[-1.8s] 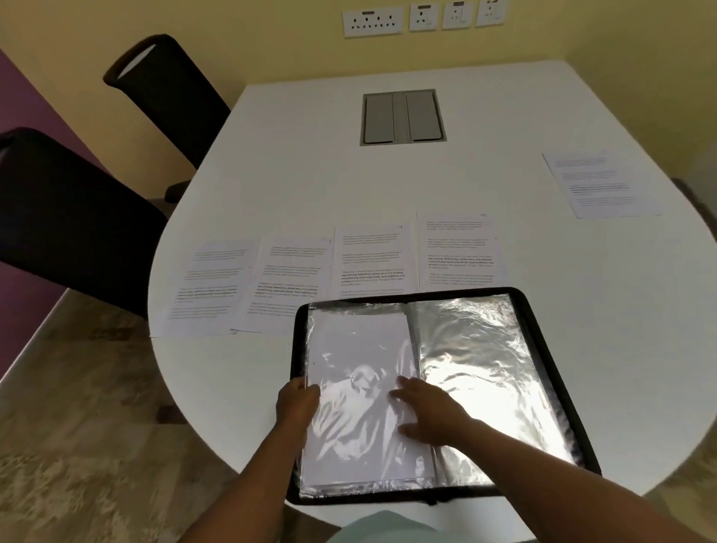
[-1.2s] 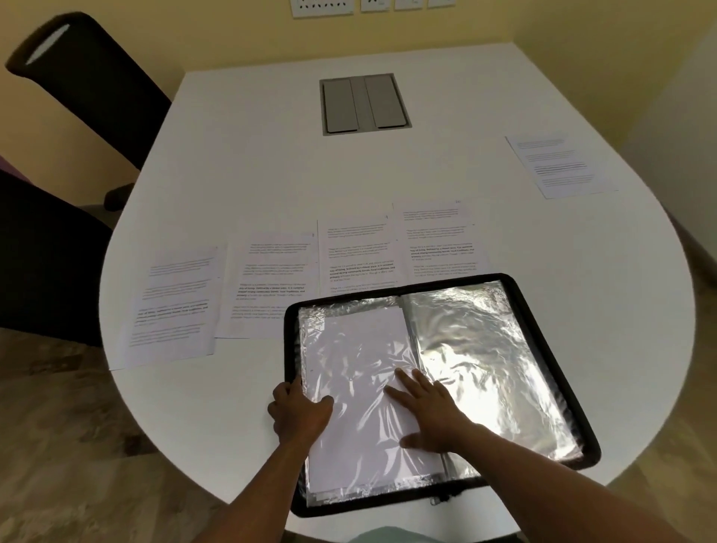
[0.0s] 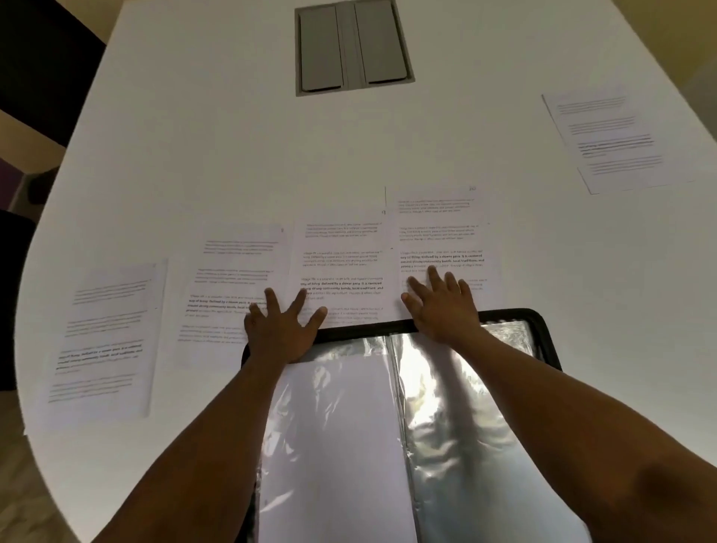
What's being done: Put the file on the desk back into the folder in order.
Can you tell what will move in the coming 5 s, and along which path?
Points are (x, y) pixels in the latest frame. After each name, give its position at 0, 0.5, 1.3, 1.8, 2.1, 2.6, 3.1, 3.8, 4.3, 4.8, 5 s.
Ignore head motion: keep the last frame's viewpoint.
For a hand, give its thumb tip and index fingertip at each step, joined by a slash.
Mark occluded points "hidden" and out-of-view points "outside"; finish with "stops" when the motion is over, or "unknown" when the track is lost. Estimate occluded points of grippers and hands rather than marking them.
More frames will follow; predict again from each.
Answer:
printed sheet numbered 6: (611, 139) (611, 139) (611, 139) (611, 139) (611, 139) (611, 139) (611, 139) (614, 148) (645, 186) (589, 274) (550, 318)
printed sheet numbered 8: (230, 296) (223, 270) stops
printed sheet numbered 9: (342, 269) (329, 241) (331, 229) stops
printed sheet numbered 10: (440, 249) (440, 221) stops
left hand: (322, 311)/(299, 290) (316, 271)/(287, 255) (182, 303)/(145, 316) (261, 284)/(229, 274) (374, 298)/(342, 268) (556, 257)/(516, 222) (614, 206)/(592, 178) (610, 192)/(596, 177) (610, 212)/(579, 192) (549, 297)/(543, 263) (495, 357)/(493, 322)
right hand: (409, 299)/(413, 274) (403, 262)/(410, 239) (342, 289)/(347, 267) (371, 289)/(382, 262) (439, 301)/(453, 267) (587, 251)/(600, 226) (642, 199)/(663, 189) (679, 169)/(681, 177) (716, 233)/(716, 231) (670, 348)/(666, 341) (633, 388)/(620, 377)

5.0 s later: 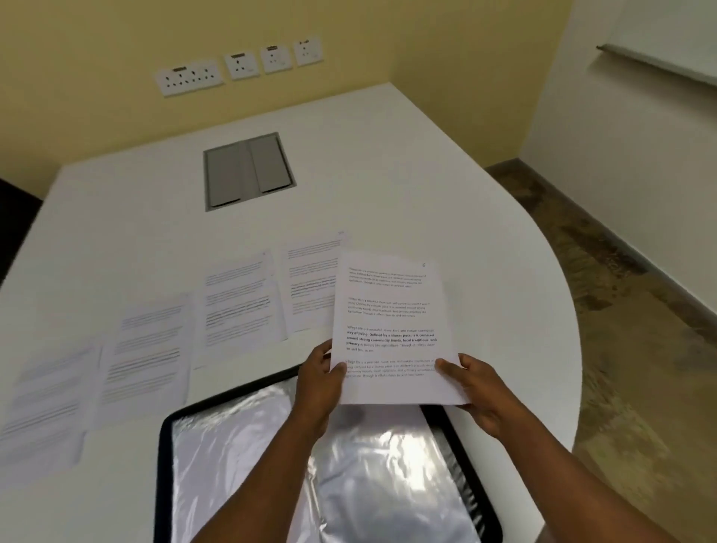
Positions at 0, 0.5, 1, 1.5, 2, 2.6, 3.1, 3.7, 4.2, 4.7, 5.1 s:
printed sheet numbered 6: (392, 330) (367, 380) (416, 284) (411, 278) (411, 277) (400, 265) (358, 246) (334, 272) (347, 253) (331, 270) (336, 277)
left hand: (343, 366)/(337, 341) (306, 442)/(310, 426) (327, 387)/(318, 362) (329, 382)/(328, 376) (338, 378)/(329, 371) (332, 368)/(330, 368) (328, 368)/(326, 367) (330, 364)/(332, 370) (327, 363)/(332, 363) (333, 369)/(333, 370) (337, 370)/(336, 367)
right hand: (437, 362)/(434, 358) (393, 366)/(393, 365) (440, 284)/(442, 281) (431, 277)/(431, 272) (429, 276)/(430, 270) (419, 269)/(420, 263) (371, 262)/(373, 254) (355, 287)/(357, 279) (365, 274)/(367, 267) (354, 285)/(355, 278) (358, 290)/(360, 283)

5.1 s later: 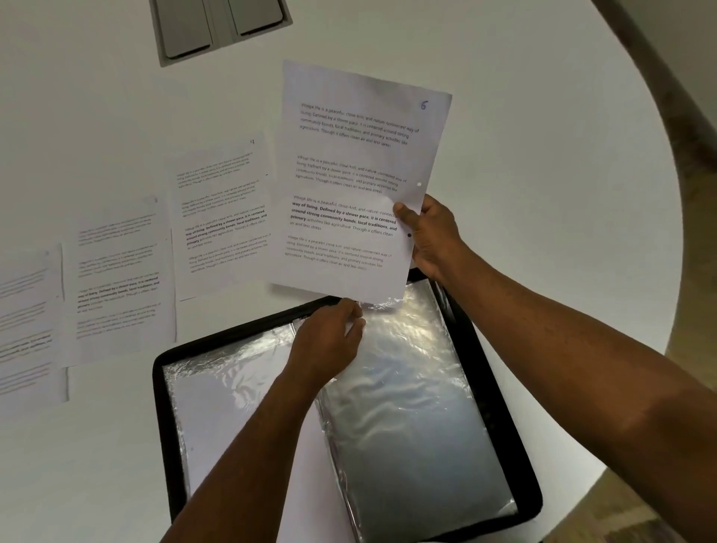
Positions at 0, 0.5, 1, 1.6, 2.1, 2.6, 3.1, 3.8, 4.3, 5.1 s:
printed sheet numbered 6: (355, 183) (360, 189) (361, 209) (346, 228) (356, 282) (378, 331) (390, 371) (409, 410) (411, 414) (341, 429)
left hand: (362, 319)/(359, 312) (365, 325)/(365, 324) (364, 325)/(354, 313) (320, 321)/(327, 314) (323, 315)/(331, 309) (327, 315)/(334, 313) (328, 314)/(336, 313) (327, 314)/(331, 313) (330, 321)/(331, 326) (343, 430)/(311, 379)
right hand: (392, 209)/(393, 199) (395, 219)/(399, 209) (401, 221)/(401, 209) (390, 228)/(385, 218) (400, 275)/(388, 263) (396, 281)/(400, 276) (392, 281)/(391, 276) (377, 301)/(379, 305) (414, 285)/(422, 303) (330, 367)/(319, 372)

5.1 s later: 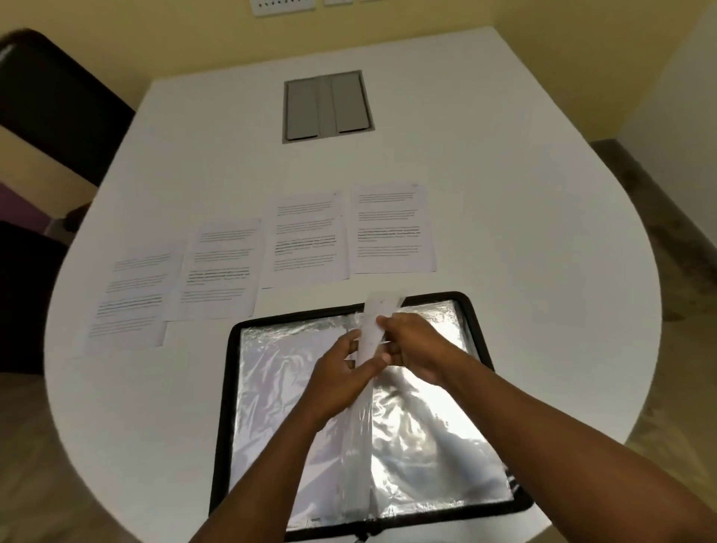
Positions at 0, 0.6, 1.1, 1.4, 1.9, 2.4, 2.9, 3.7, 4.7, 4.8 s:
printed sheet numbered 6: (367, 403) (292, 424) (289, 412) stops
printed sheet numbered 7: (131, 298) (131, 298) (131, 298) (131, 298) (131, 298) (136, 301) (88, 294) (165, 281) (406, 318) (422, 325)
black folder with clear plastic sleeves: (364, 412) (364, 415) (370, 389) stops
left hand: (385, 353)/(364, 327) (237, 396)/(229, 410) (227, 381)/(212, 373) (150, 342)/(137, 340) (108, 327)/(81, 329) (93, 337)/(72, 339) (19, 342)/(15, 340) (110, 360)/(104, 342) (340, 379)/(346, 362) (353, 381)/(362, 365)
right hand: (379, 321)/(369, 328) (312, 391)/(314, 374) (283, 387)/(289, 368) (205, 344)/(207, 347) (160, 328)/(166, 331) (155, 333)/(159, 334) (127, 327)/(129, 326) (228, 328)/(229, 328) (455, 334)/(453, 333) (473, 318)/(470, 317)

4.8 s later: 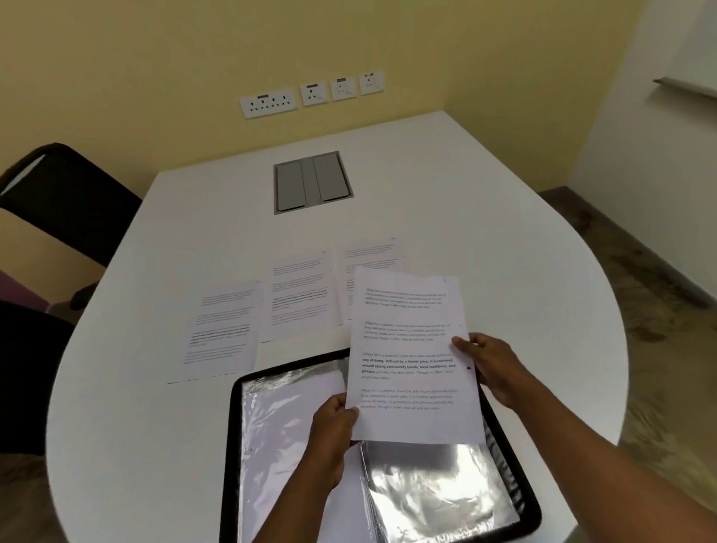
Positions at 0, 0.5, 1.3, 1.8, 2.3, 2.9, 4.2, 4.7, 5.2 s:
printed sheet numbered 7: (411, 356) (453, 318) (483, 283) (485, 271) (476, 247) (398, 253) (392, 289) (388, 289) (382, 304)
black folder with clear plastic sleeves: (364, 453) (364, 453) (364, 453) (354, 450) (356, 447) (356, 451) (356, 458) (355, 458) (353, 462)
left hand: (353, 413)/(360, 397) (374, 382)/(373, 373) (391, 360)/(389, 357) (390, 352)/(390, 360) (387, 348)/(389, 358) (390, 347)/(392, 349) (386, 358)/(385, 348) (377, 349)/(380, 349) (378, 345)/(379, 348)
right hand: (452, 341)/(451, 342) (489, 295)/(489, 292) (515, 279)/(515, 278) (519, 271)/(519, 271) (505, 255)/(506, 256) (423, 262)/(423, 259) (420, 281)/(419, 277) (417, 281)/(415, 278) (407, 292)/(403, 290)

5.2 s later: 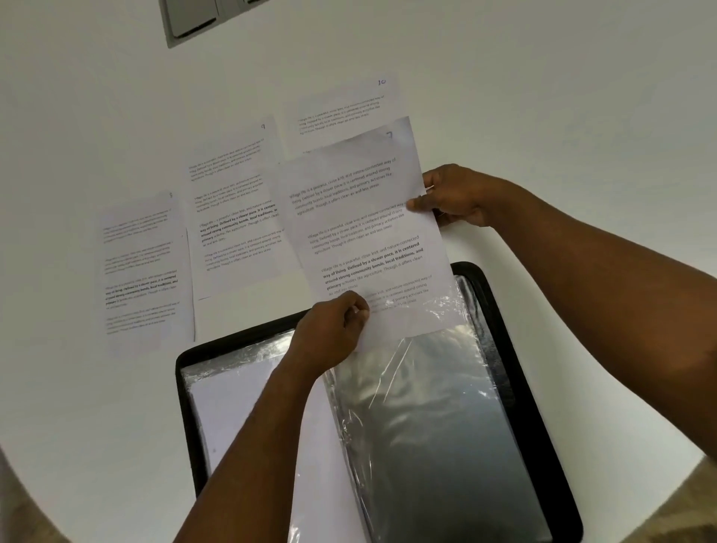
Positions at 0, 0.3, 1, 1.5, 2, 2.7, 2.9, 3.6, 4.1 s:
printed sheet numbered 7: (364, 237) (364, 264) (384, 317) (400, 353) (424, 413) (425, 427) (432, 440) (342, 523) (254, 502)
black folder with clear plastic sleeves: (345, 431) (344, 431) (347, 428) (344, 429) (344, 433) (344, 438) (346, 450) (348, 523) (336, 504)
left hand: (363, 309)/(365, 311) (369, 312)/(370, 316) (402, 299)/(402, 303) (368, 326)/(364, 326) (355, 316)/(358, 318) (352, 318)/(352, 321) (350, 328)/(348, 316) (354, 468)/(320, 390) (192, 492)/(200, 467)
right hand: (407, 208)/(401, 198) (409, 231)/(402, 221) (425, 268)/(425, 262) (421, 277)/(427, 269) (418, 302)/(414, 300) (405, 265)/(418, 273) (427, 320)/(455, 326) (333, 388)/(321, 386) (252, 458)/(270, 437)

